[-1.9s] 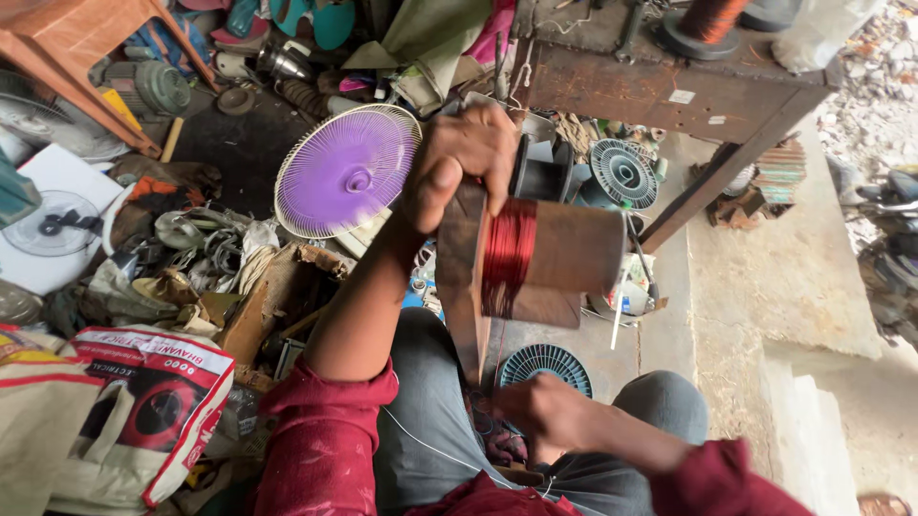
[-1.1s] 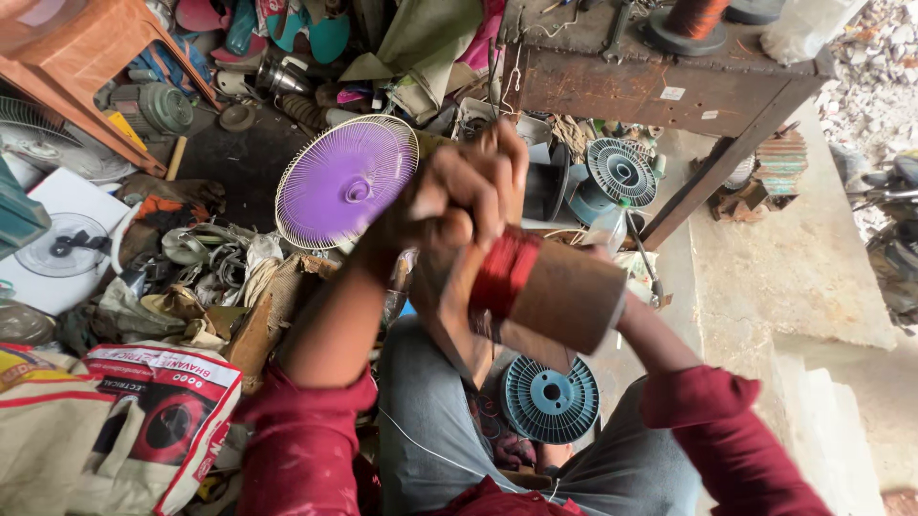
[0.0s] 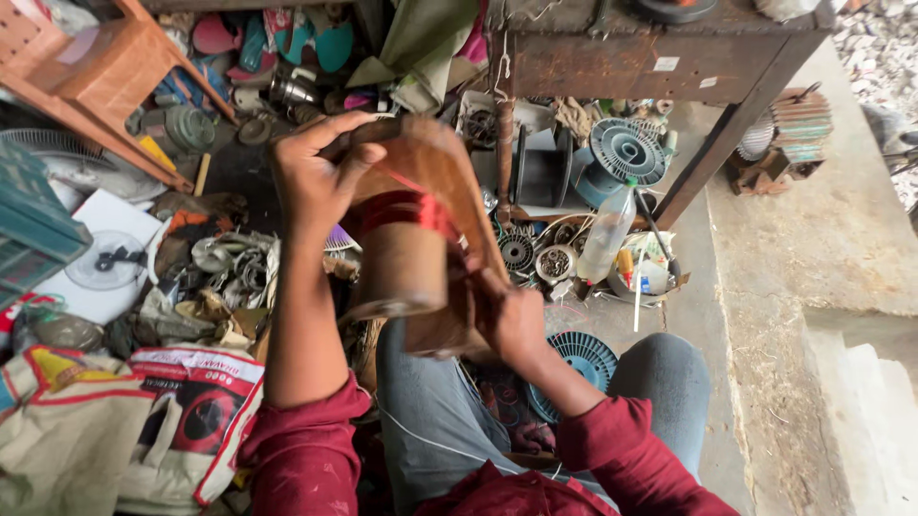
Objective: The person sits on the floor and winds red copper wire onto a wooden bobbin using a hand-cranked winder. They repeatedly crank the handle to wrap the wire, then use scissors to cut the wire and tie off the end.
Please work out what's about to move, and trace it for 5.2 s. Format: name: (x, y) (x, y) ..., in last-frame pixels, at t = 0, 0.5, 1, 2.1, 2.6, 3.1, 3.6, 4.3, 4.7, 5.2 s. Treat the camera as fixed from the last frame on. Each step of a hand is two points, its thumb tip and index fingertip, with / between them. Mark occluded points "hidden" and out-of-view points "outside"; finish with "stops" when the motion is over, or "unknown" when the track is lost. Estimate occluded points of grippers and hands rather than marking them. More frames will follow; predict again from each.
wooden coil winder with red copper wire: (419, 236) (430, 234) (417, 237) (441, 213) (444, 239) (450, 243) (449, 224) (447, 215) stops
white string: (445, 447) (445, 447) (445, 447) (445, 447) (471, 450) (493, 452) (471, 419) (463, 330) stops
left hand: (384, 149)/(365, 117) (335, 158)/(357, 146) (436, 292)/(428, 277) (474, 248)/(473, 239) (468, 254)/(476, 244) (478, 258)/(483, 248) (480, 260)/(484, 248) (488, 266)/(492, 253) (495, 267)/(496, 258) (497, 267)/(497, 256)
right hand: (474, 291)/(478, 279) (471, 324)/(478, 306) (462, 317)/(468, 304) (462, 406)/(461, 394) (533, 461)/(528, 456) (583, 453)/(580, 435) (570, 375)/(571, 365) (505, 271)/(517, 258) (503, 268)/(509, 256) (505, 271)/(508, 253)

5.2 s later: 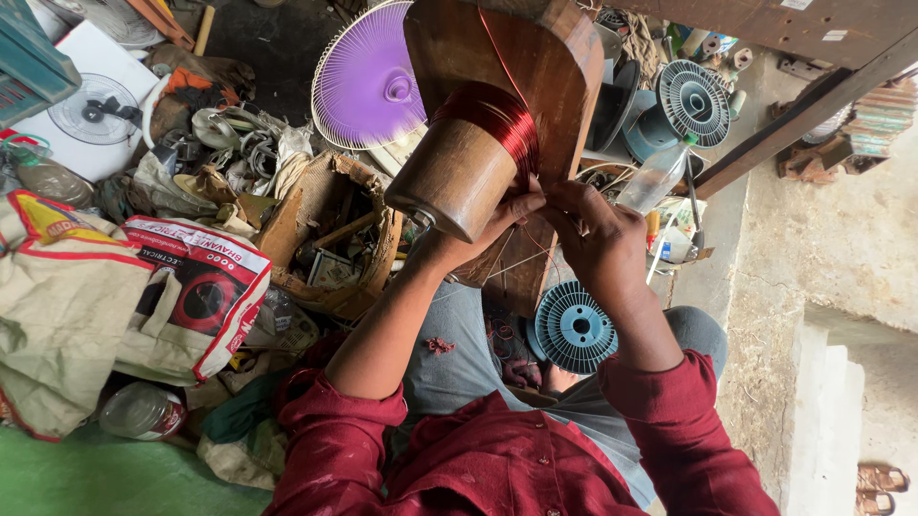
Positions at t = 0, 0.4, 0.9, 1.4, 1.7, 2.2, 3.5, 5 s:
wooden coil winder with red copper wire: (498, 129) (491, 124) (493, 132) (531, 137) (568, 168) (588, 172) (532, 155) (520, 161)
white string: (522, 259) (533, 265) (517, 241) (553, 230) (557, 269) (563, 293) (548, 271) (550, 241)
left hand: (541, 204)/(541, 193) (538, 191)/(536, 184) (529, 203)/(517, 187) (553, 224)/(549, 197) (547, 252)/(556, 224) (545, 271)/(555, 250) (553, 237)/(546, 224) (556, 266)/(557, 253)
right hand: (546, 210)/(557, 191) (577, 225)/(578, 219) (555, 190)/(560, 179) (577, 197)/(574, 191) (599, 231)/(600, 225) (604, 250)/(608, 242) (563, 232)/(559, 215) (545, 247)/(564, 236)

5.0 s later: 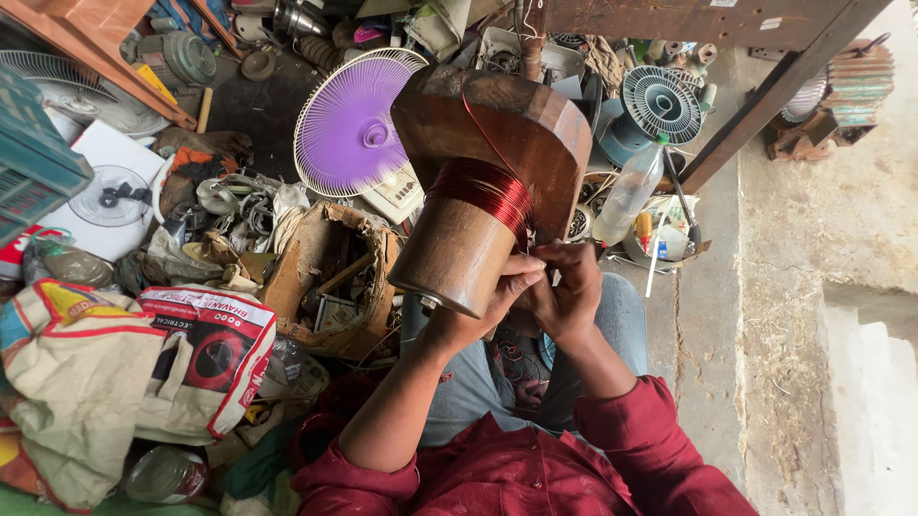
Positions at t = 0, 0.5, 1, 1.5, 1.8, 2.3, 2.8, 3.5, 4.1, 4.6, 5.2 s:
wooden coil winder with red copper wire: (485, 186) (500, 193) (505, 189) (508, 190) (493, 189) (498, 198) (508, 197) stops
white string: (528, 258) (537, 258) (539, 249) (542, 255) (518, 297) (516, 311) (514, 306) (516, 306) (526, 325) stops
left hand: (536, 281)/(535, 269) (541, 281)/(537, 266) (540, 263)/(526, 253) (538, 269)/(533, 254) (502, 265)/(509, 251) (513, 281)/(507, 278) (510, 308)/(506, 301) (514, 279)/(509, 273) (510, 296)/(516, 282) (521, 299)/(535, 283) (528, 287)/(523, 277)
right hand: (528, 263)/(546, 250) (542, 266)/(547, 259) (553, 252)/(567, 255) (549, 265)/(548, 245) (534, 268)/(531, 247) (542, 295)/(545, 286) (523, 299)/(520, 283) (524, 303)/(522, 294) (549, 303)/(546, 305) (535, 310)/(538, 307) (543, 302)/(546, 300)

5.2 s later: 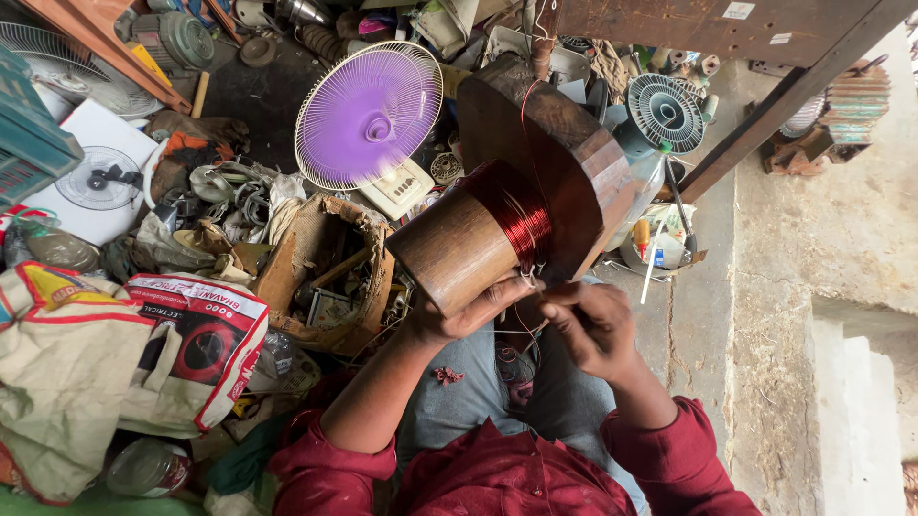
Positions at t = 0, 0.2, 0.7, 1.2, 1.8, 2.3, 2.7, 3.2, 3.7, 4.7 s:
wooden coil winder with red copper wire: (519, 193) (519, 196) (527, 202) (527, 203) (532, 221) (526, 222) (525, 219) (526, 215) (521, 216) (532, 213)
left hand: (530, 290)/(526, 280) (521, 288)/(507, 281) (507, 289)/(505, 269) (510, 308)/(516, 294) (484, 274)/(518, 273) (493, 269)/(517, 259) (523, 325)/(539, 308) (543, 307)/(536, 273) (512, 330)/(530, 305) (530, 323)/(528, 321)
right hand: (544, 305)/(547, 304) (550, 305)/(552, 305) (550, 326)/(559, 322) (548, 342)/(552, 342) (550, 340)/(557, 342) (582, 349)/(588, 351) (564, 352)/(569, 353) (557, 356)/(561, 355) (560, 354)/(567, 354) (561, 337)/(570, 343)

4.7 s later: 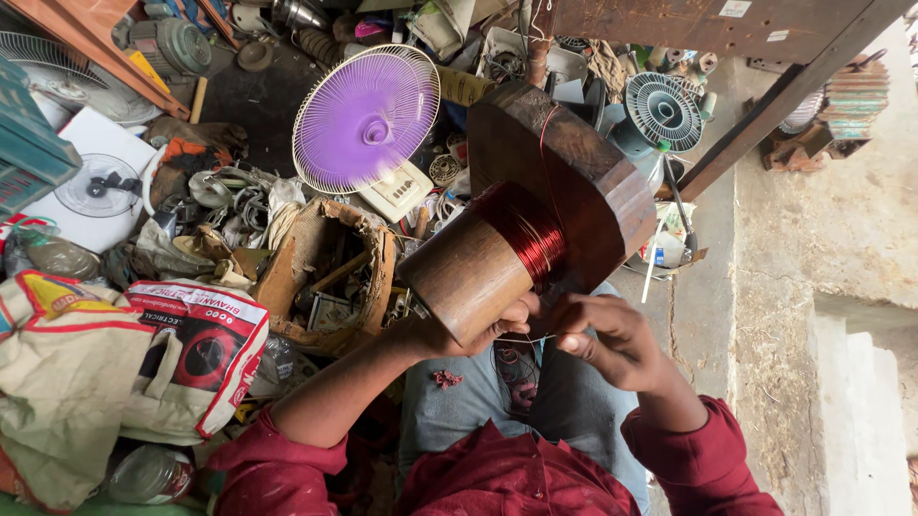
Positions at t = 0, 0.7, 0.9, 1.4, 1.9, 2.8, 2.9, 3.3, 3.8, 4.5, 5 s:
wooden coil winder with red copper wire: (531, 215) (525, 221) (528, 213) (542, 202) (550, 213) (525, 198) (521, 203) (509, 214) (450, 227) stops
white string: (525, 340) (542, 345) (528, 339) (526, 312) (507, 339) (517, 333) (503, 332) (523, 313) (472, 358) stops
left hand: (531, 325)/(529, 323) (513, 319)/(507, 331) (519, 340)/(508, 318) (531, 291)/(523, 278) (526, 288)/(520, 274) (523, 268)/(518, 258) (518, 271)/(515, 261) (512, 319)/(495, 295) (550, 427)/(549, 390) (612, 372)/(615, 356) (601, 355)/(609, 355)
right hand: (562, 339)/(571, 344) (567, 349)/(579, 353) (545, 351)/(552, 351) (510, 378)/(511, 362) (585, 304)/(606, 292) (613, 322)/(624, 309) (649, 325)/(662, 313) (710, 382)/(716, 353) (640, 419)/(640, 423) (583, 439)/(607, 441) (572, 436)/(604, 436)

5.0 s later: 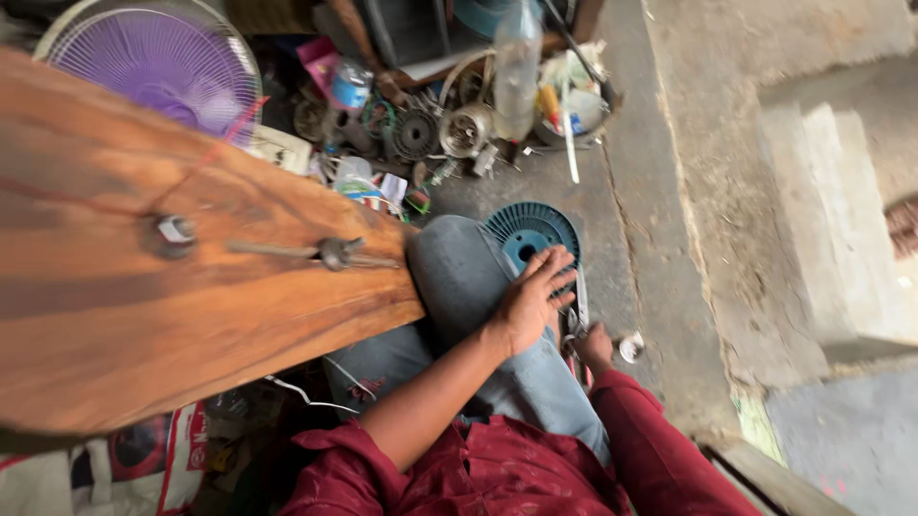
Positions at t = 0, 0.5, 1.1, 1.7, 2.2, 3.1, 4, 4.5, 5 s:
wooden coil winder with red copper wire: (165, 258) (165, 258) (165, 258) (165, 258) (165, 258) (165, 258) (257, 213) (277, 201) (289, 194)
white string: (308, 398) (308, 398) (308, 398) (300, 283) (309, 292) (373, 383) (385, 429) stops
large metal scissors: (581, 315) (585, 313) (669, 217) (582, 283) (527, 259) (488, 265) (625, 266) hidden hidden
left hand: (546, 255)/(560, 246) (572, 265)/(572, 240) (356, 282)/(295, 263) (368, 249)/(355, 237) (380, 257)/(370, 249) (388, 248)/(388, 247) (233, 219)/outside unknown
right hand: (561, 328)/(591, 315) (565, 326)/(596, 316) (641, 261)/(655, 254) (654, 353)/(623, 282) (582, 304)/(584, 273) (536, 300)/(545, 269) (609, 273)/(615, 281) (609, 313)/(617, 311) (499, 235)/(506, 185)

